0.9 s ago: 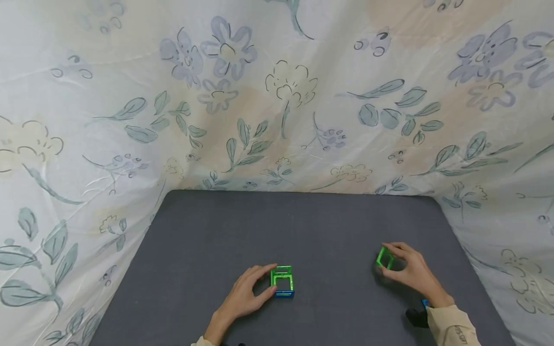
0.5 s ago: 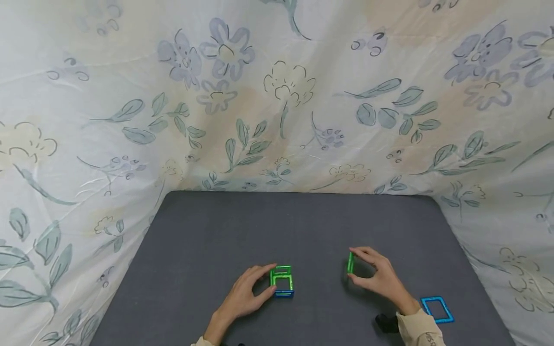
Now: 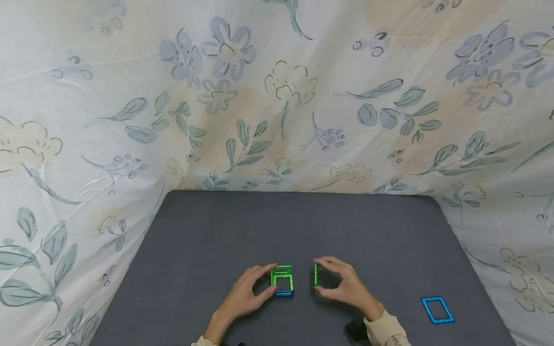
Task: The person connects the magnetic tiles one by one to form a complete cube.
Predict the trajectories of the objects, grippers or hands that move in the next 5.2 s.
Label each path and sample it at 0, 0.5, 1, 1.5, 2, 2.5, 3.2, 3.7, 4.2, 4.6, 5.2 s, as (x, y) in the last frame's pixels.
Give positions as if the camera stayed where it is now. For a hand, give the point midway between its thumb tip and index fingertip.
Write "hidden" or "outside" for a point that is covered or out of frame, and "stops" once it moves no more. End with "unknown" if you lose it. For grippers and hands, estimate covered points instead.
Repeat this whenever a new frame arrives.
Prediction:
green square magnetic tile: (316, 275) (299, 281) (294, 280) stops
right hand: (316, 275) (301, 281) (295, 282) (292, 282) (290, 283) (288, 283) (297, 279) (343, 264) (406, 276) (421, 293) (428, 304)

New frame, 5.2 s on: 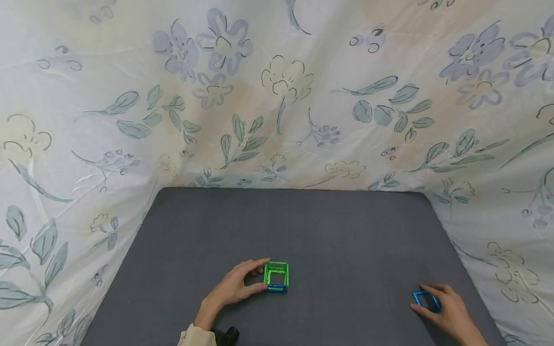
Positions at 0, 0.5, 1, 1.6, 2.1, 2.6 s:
blue square magnetic tile: (427, 303) (434, 310) (419, 293) (329, 256) (276, 268) (274, 273)
right hand: (420, 298) (431, 312) (417, 293) (329, 256) (275, 267) (273, 273)

